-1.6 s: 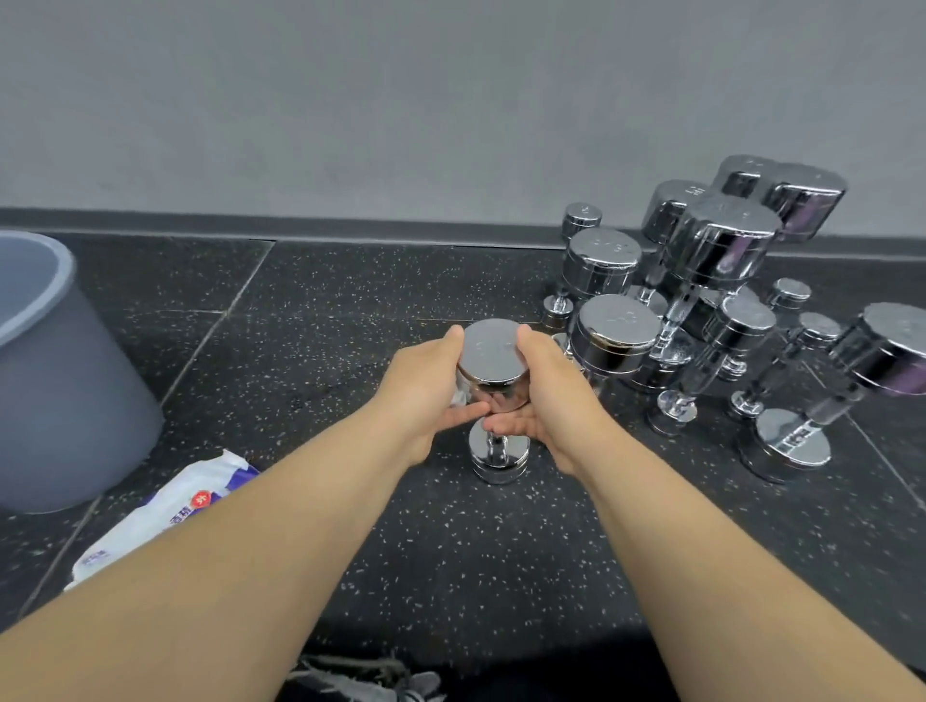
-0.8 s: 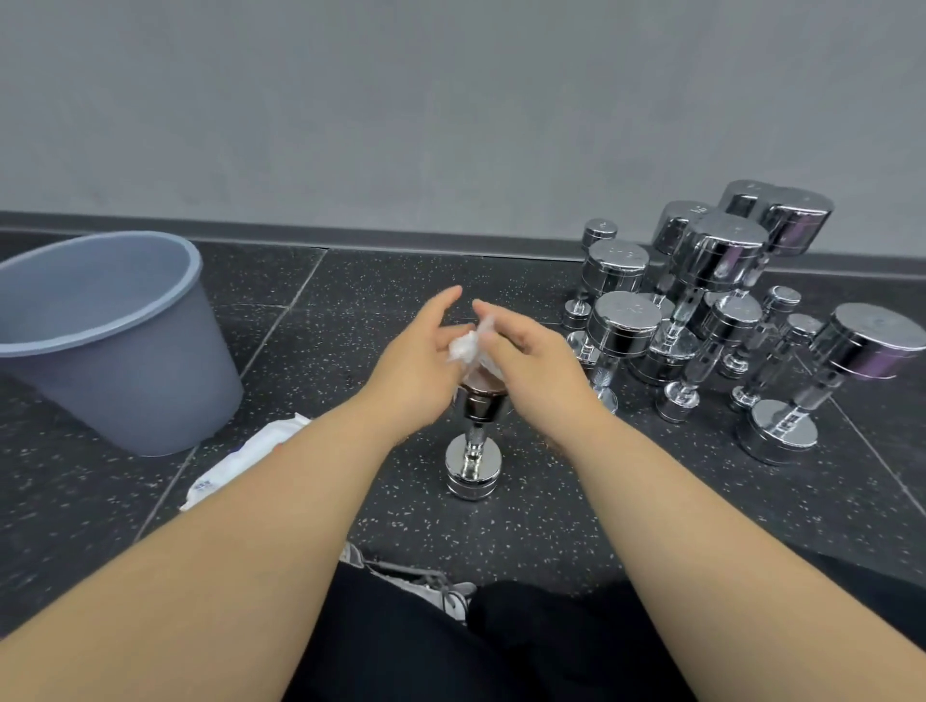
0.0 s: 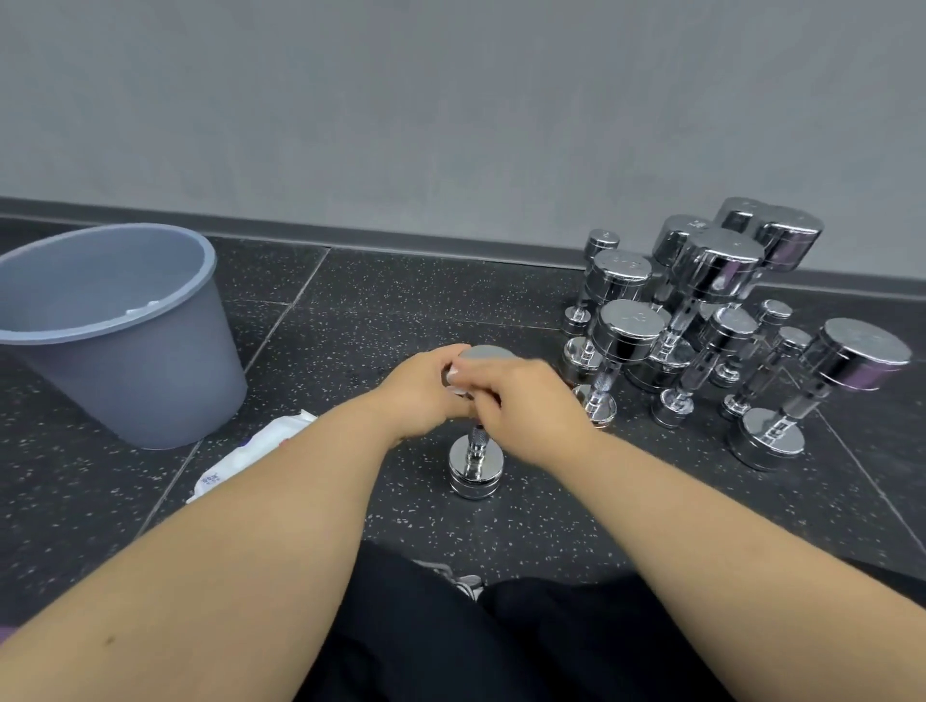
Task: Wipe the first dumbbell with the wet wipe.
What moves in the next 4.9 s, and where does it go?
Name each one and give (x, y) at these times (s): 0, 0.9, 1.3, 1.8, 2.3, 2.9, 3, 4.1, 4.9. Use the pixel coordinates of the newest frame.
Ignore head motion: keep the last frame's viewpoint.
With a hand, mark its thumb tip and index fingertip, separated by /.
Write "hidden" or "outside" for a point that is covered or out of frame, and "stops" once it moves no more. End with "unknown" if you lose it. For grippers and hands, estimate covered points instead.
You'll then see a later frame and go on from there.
white wet wipe: hidden (481, 354) (491, 358) (503, 363) (520, 391) (524, 395) (525, 378) (470, 442) (463, 400)
left hand: (478, 419)/(491, 374) (479, 434)/(493, 371) (481, 432)/(488, 375) (480, 433)/(486, 376) (485, 431)/(484, 373) (482, 435)/(475, 374) (484, 433)/(480, 375) (476, 449)/(470, 399) (463, 424)/(486, 396)
right hand: (486, 389)/(451, 385) (508, 381)/(472, 368) (503, 374)/(466, 349) (520, 396)/(497, 370) (520, 395)/(514, 373) (525, 368)/(501, 382) (526, 356)/(495, 375) (486, 428)/(491, 426) (514, 384)/(504, 373)

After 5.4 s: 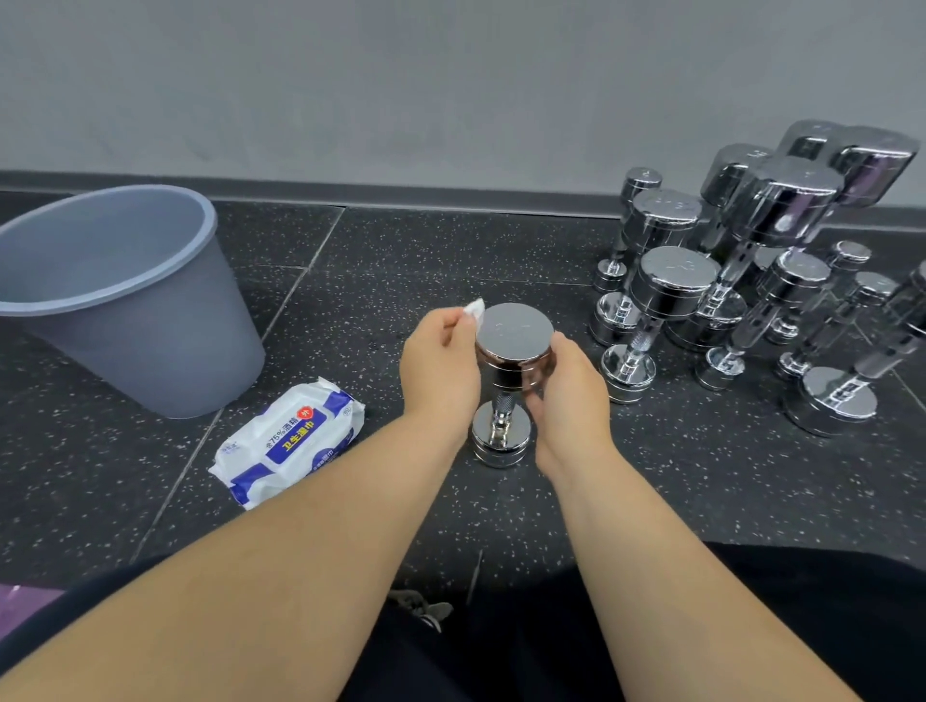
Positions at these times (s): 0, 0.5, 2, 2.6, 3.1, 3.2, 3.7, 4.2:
white wet wipe: (475, 311) (500, 304) (550, 364) (513, 302) (525, 329) (525, 342) (544, 373) (478, 379)
left hand: (462, 314)/(475, 314) (460, 280)/(501, 294) (477, 292)/(498, 337) (445, 303)/(482, 339) (444, 303)/(485, 339) (450, 306)/(487, 340) (449, 351)/(478, 374) (468, 378)/(479, 369)
right hand: (538, 340)/(524, 332) (537, 322)/(516, 325) (541, 391)/(533, 359) (522, 328)/(499, 311) (525, 370)/(507, 340) (541, 377)/(525, 338) (535, 396)/(524, 370) (547, 401)/(542, 374)

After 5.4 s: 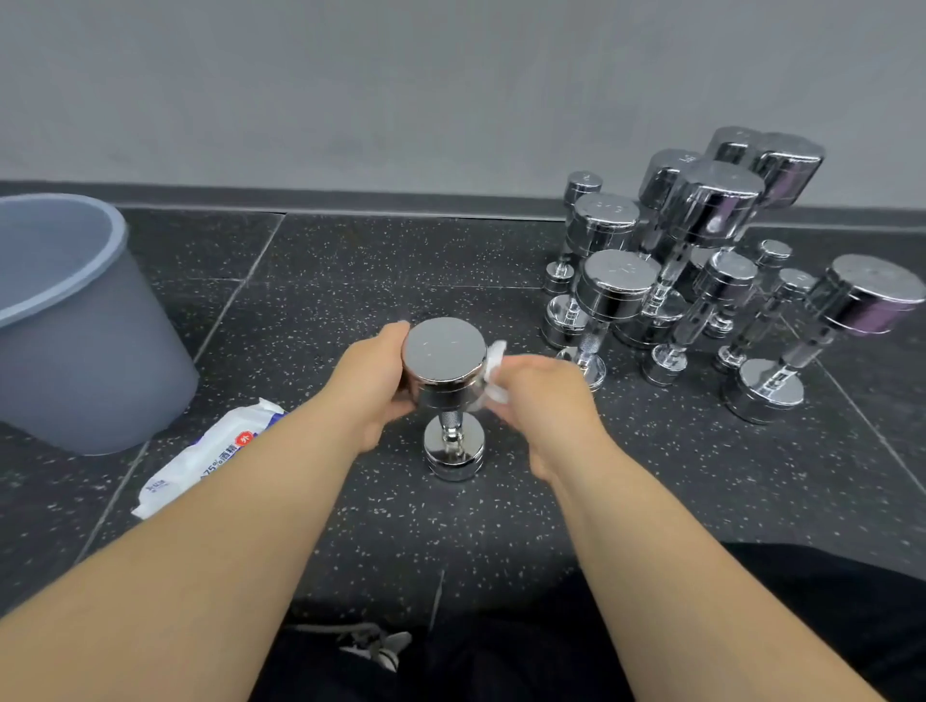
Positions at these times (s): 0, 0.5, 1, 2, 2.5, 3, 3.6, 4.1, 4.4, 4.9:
chrome dumbbell: (450, 405) (452, 395) (428, 349) (411, 389) (391, 396) (420, 382) (440, 377) (429, 375) (429, 375) (457, 368)
white wet wipe: (495, 371) (498, 334) (453, 322) (400, 374) (378, 376) (431, 363) (429, 361) (443, 374) (414, 371) (452, 368)
left hand: (407, 325)/(427, 340) (442, 375)/(439, 317) (437, 336)/(437, 351) (392, 372)/(391, 381) (363, 396)/(376, 393) (392, 386)/(403, 371) (415, 370)/(425, 371) (437, 354)/(431, 340) (404, 365)/(406, 363) (457, 349)/(443, 366)
right hand: (497, 381)/(479, 363) (469, 337)/(464, 357) (462, 326)/(450, 316) (381, 368)/(388, 375) (365, 386)/(382, 384) (435, 367)/(434, 358) (447, 363)/(425, 360) (440, 354)/(440, 351) (445, 374)/(446, 376) (479, 387)/(474, 392)

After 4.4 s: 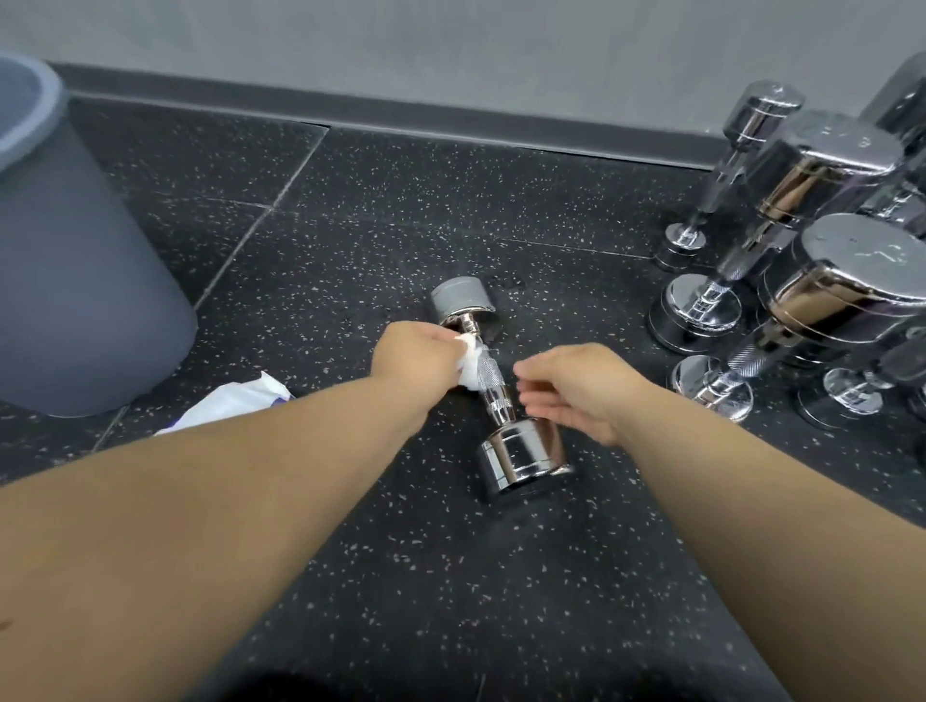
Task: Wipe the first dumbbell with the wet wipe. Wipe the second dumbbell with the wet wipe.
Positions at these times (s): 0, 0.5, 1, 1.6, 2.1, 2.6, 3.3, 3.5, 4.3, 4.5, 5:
chrome dumbbell: (489, 376) (533, 371) (567, 368) (543, 375) (518, 297) (488, 200) (343, 71) (325, 98) (322, 112) stops
chrome dumbbell: (781, 327) (781, 327) (781, 327) (781, 327) (781, 327) (781, 327) (781, 327) (781, 327) (781, 327) (781, 327) (771, 343)
white wet wipe: (469, 362) (522, 362) (561, 393) (542, 444) (448, 268) (445, 198) hidden hidden hidden (661, 249) (769, 330)
left hand: (456, 351)/(460, 350) (533, 337)/(509, 357) (576, 383)/(569, 386) (577, 493)/(545, 432) (518, 242)/(511, 292) (464, 96)/(468, 168) outside/(314, 38) outside/(305, 47) (480, 155)/(502, 176) (691, 187)/(710, 211) (867, 209)/(838, 295)
right hand: (512, 374)/(513, 375) (558, 398)/(549, 401) (600, 392)/(574, 384) (575, 498)/(575, 406) (492, 286)/(513, 287) (492, 80)/(476, 166) outside/(334, 37) (325, 25)/(314, 43) (528, 193)/(521, 203) (682, 325)/(655, 329) (914, 206)/(807, 278)

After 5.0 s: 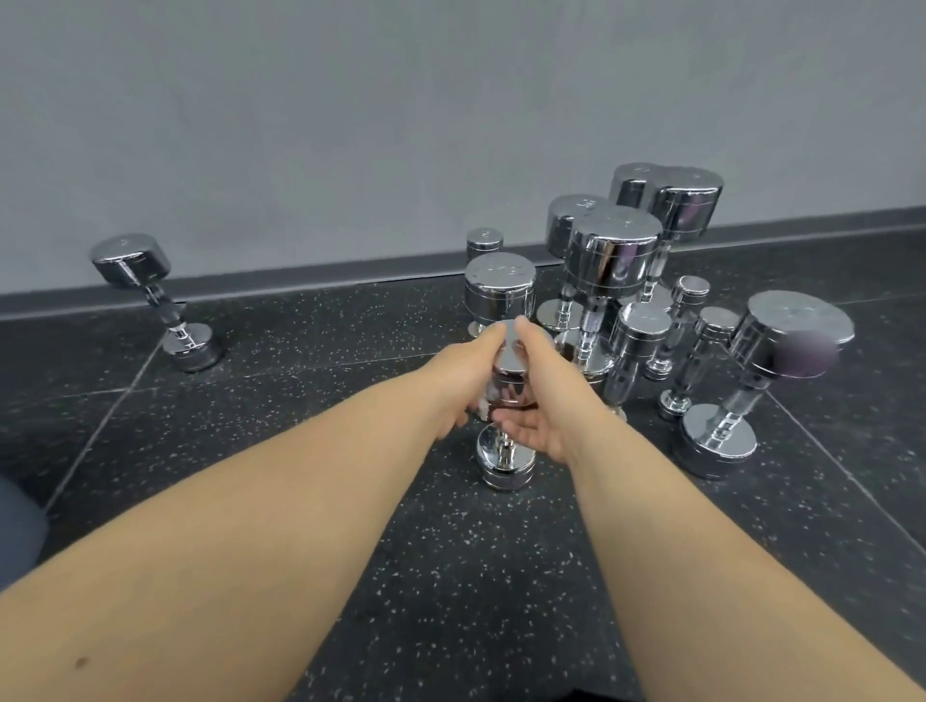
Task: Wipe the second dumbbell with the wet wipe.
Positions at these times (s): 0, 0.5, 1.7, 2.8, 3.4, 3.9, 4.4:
chrome dumbbell: (508, 408) (406, 459) (295, 517) (277, 529) (281, 518) (269, 527) (275, 517)
white wet wipe: (479, 407) hidden (304, 415) (279, 468) (283, 469) (299, 398) (333, 483)
left hand: (501, 321)/(511, 373) (367, 379)/(386, 424) (287, 465)/(321, 429) (269, 474)/(287, 453) (247, 516)/(261, 428) (217, 512)/(262, 449) (219, 503)/(260, 462)
right hand: (517, 317)/(495, 365) (379, 377)/(393, 414) (323, 525)/(285, 467) (284, 442)/(255, 423) (322, 461)/(302, 419) (311, 405)/(294, 425) (341, 494)/(307, 504)

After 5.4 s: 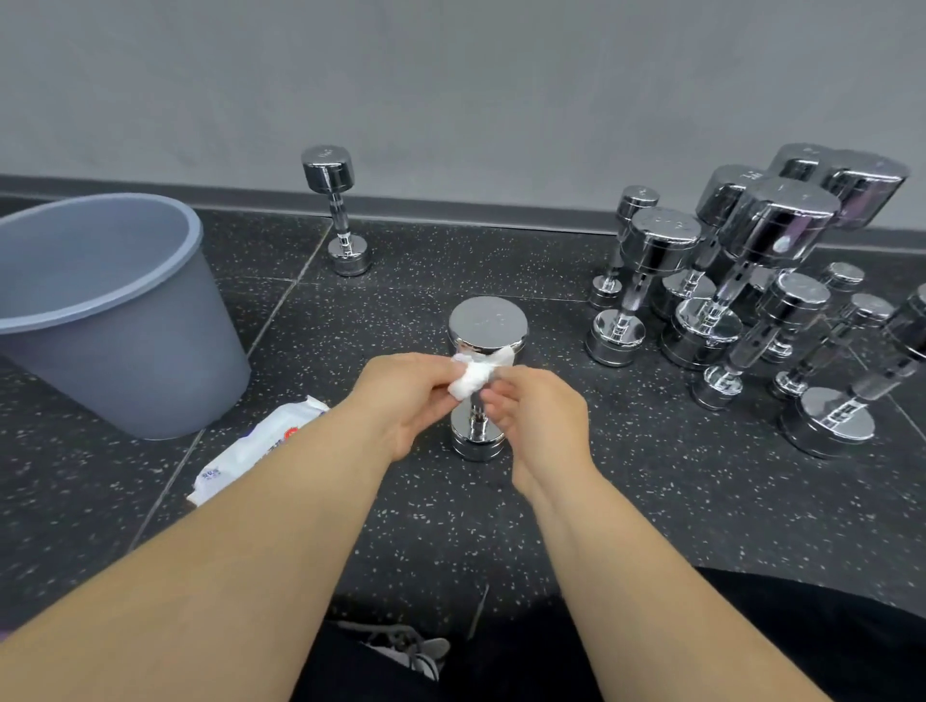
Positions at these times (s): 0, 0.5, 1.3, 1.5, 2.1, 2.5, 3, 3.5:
white wet wipe: (479, 372) (451, 323) (454, 314) (455, 312) (527, 325) (520, 361) (481, 385) (478, 291)
left hand: (469, 378)/(469, 370) (452, 343)/(476, 356) (466, 282)/(483, 311) (466, 291)/(482, 312) (469, 305)/(481, 313) (448, 330)/(457, 333) (432, 357)/(462, 387) (466, 307)/(490, 289)
right hand: (490, 380)/(488, 375) (517, 333)/(516, 321) (518, 329)/(513, 322) (517, 330)/(510, 321) (513, 314)/(515, 336) (517, 388)/(504, 373) (486, 405)/(469, 386) (536, 331)/(525, 325)

